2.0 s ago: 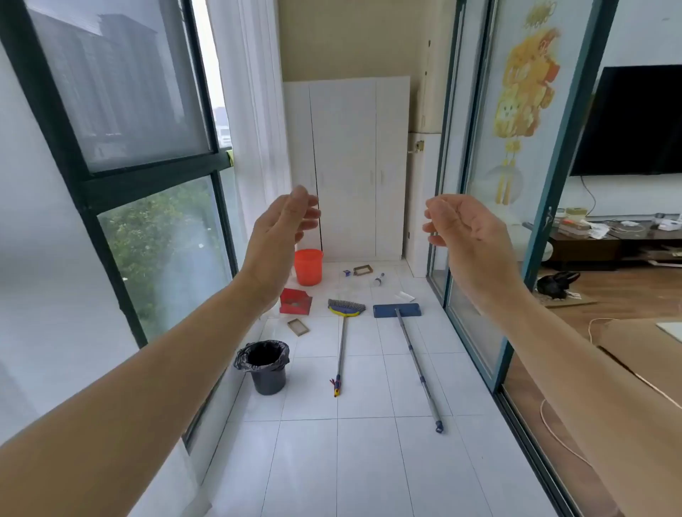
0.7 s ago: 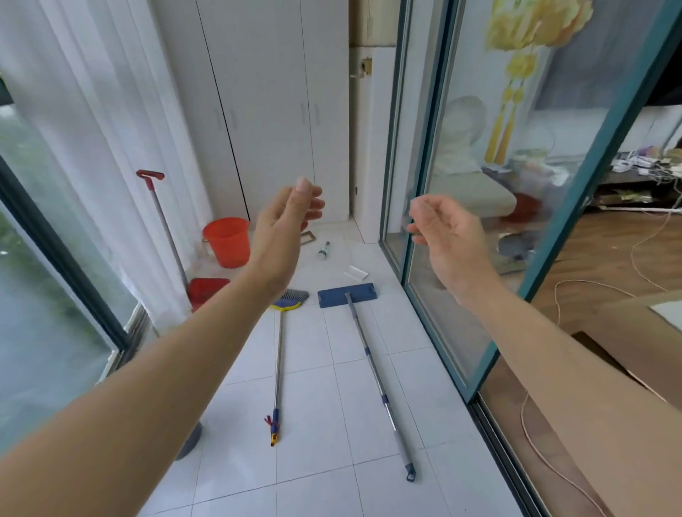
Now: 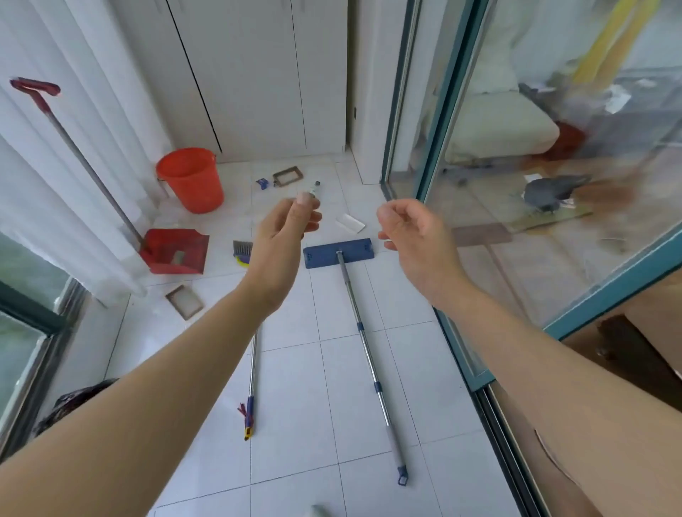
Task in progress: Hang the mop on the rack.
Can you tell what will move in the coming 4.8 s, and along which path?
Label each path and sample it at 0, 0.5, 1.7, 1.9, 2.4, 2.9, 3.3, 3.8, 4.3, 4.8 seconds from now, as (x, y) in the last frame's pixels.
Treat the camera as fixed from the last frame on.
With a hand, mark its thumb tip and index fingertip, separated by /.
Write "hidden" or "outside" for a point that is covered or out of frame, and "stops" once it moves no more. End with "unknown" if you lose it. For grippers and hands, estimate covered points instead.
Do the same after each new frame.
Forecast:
blue flat mop: (361, 330) (361, 330) (362, 334) (357, 331) (343, 301) (309, 295) (307, 282) (306, 254) (245, 284) outside
left hand: (301, 192)/(324, 204) (352, 287)/(358, 291) (362, 383)/(363, 386) (358, 386)/(359, 386) (336, 391)/(349, 377) (320, 305)/(314, 287) (286, 242)/(279, 233) (286, 181)/(280, 176) (161, 132)/(143, 124) unknown
right hand: (378, 204)/(377, 209) (383, 295)/(381, 299) (382, 411)/(378, 408) (374, 407)/(365, 399) (341, 351)/(335, 346) (321, 293)/(312, 296) (297, 258)/(284, 243) (291, 223)/(279, 219) (203, 210)/(189, 211) unknown

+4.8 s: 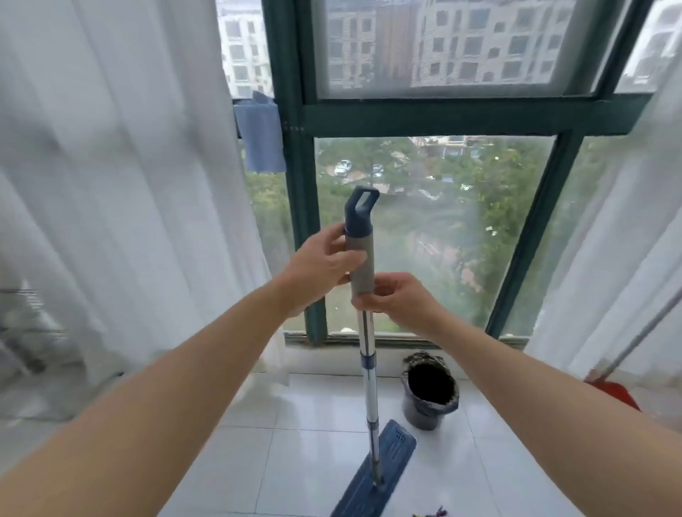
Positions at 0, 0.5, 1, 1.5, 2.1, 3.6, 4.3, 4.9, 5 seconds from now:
blue flat mop: (370, 389) (182, 366) (115, 300) (27, 277) outside outside outside outside outside
left hand: (364, 255)/(369, 232) (159, 231)/(164, 215) (65, 197)/(64, 185) outside outside outside outside outside outside
right hand: (354, 302)/(352, 292) (163, 281)/(168, 272) (73, 241)/(79, 238) outside outside outside outside outside outside

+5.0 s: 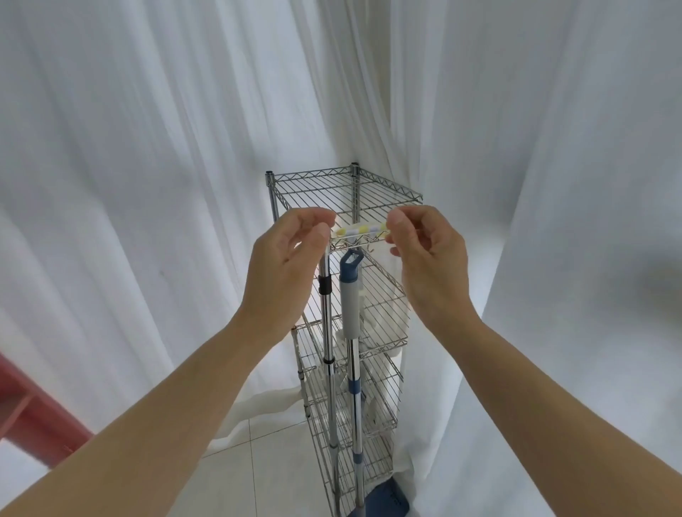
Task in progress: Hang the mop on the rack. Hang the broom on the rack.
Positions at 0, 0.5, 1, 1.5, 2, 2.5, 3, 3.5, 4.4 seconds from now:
left hand: (325, 227)/(338, 217) (456, 204)/(483, 210) outside unknown
right hand: (390, 209)/(385, 212) (561, 191)/(540, 207) unknown

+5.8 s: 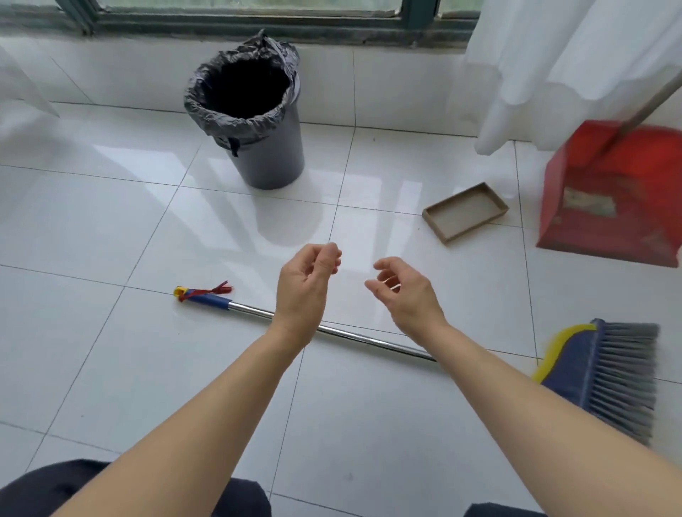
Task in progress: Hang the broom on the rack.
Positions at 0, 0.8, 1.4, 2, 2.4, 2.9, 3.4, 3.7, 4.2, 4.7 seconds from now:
blue and yellow broom: (373, 342) (391, 345) (351, 251) hidden hidden hidden hidden hidden hidden hidden
left hand: (332, 244)/(345, 258) (282, 287)/(295, 298) (154, 69)/(169, 107) unknown
right hand: (367, 280)/(371, 269) (384, 346)/(363, 333) (415, 279)/(385, 257) unknown

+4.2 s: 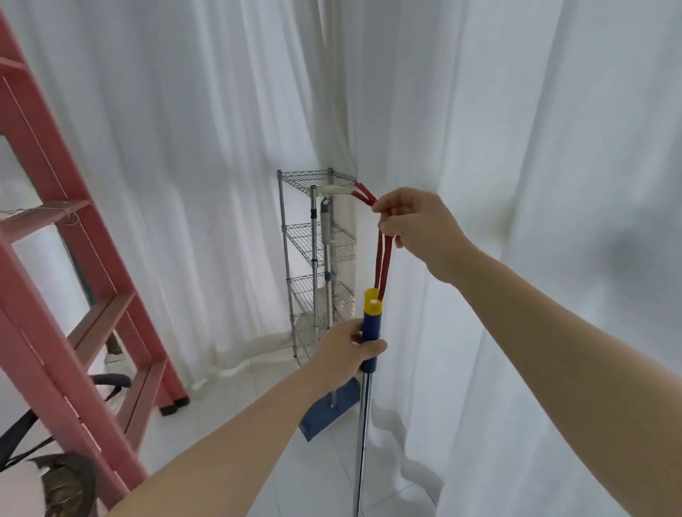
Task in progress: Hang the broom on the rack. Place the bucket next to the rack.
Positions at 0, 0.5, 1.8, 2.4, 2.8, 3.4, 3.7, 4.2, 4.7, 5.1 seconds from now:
blue and yellow broom: (361, 442) (354, 339) (342, 286) (346, 284) (341, 286) (334, 291) (334, 291) (334, 291) hidden hidden
left hand: (384, 341)/(378, 335) (373, 258)/(366, 259) (345, 213)/(338, 206) (343, 206)/(343, 193) (339, 205)/(342, 196) (331, 189)/(335, 182) (333, 176)/(337, 171) (341, 165)/(347, 166) (432, 191)/(442, 200) outside
right hand: (388, 229)/(373, 215) (383, 190)/(375, 179) (345, 187)/(341, 188) (339, 191)/(334, 191) (340, 191)/(336, 190) (339, 172)/(336, 172) (340, 166)/(337, 168) (360, 162)/(357, 165) (463, 197)/(461, 199) unknown

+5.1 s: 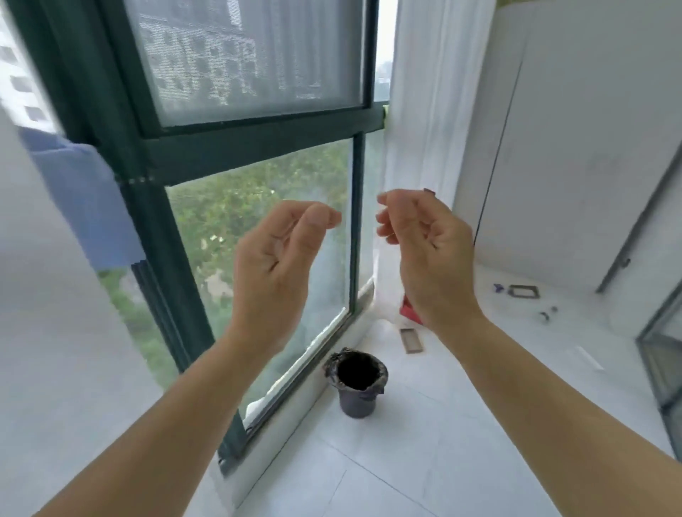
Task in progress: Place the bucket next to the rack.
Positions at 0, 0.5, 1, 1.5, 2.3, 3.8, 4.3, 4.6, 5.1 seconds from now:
red plastic bucket: (448, 269) (448, 269) (448, 269) (448, 269) (448, 269) (448, 269) (447, 269) (451, 263) (462, 224)
left hand: (322, 208)/(341, 213) (483, 166)/(493, 173) (502, 140)/(509, 146) (557, 133)/(562, 139) (536, 126)/(540, 130) (454, 235)/(449, 238) (444, 248)/(438, 255) (445, 243)/(440, 249) (455, 208)/(451, 214)
right hand: (395, 193)/(375, 206) (554, 170)/(536, 178) (553, 148)/(545, 154) (600, 141)/(592, 144) (559, 129)/(554, 133) (474, 230)/(474, 233) (471, 254)/(472, 255) (477, 244)/(475, 244) (494, 202)/(493, 200)

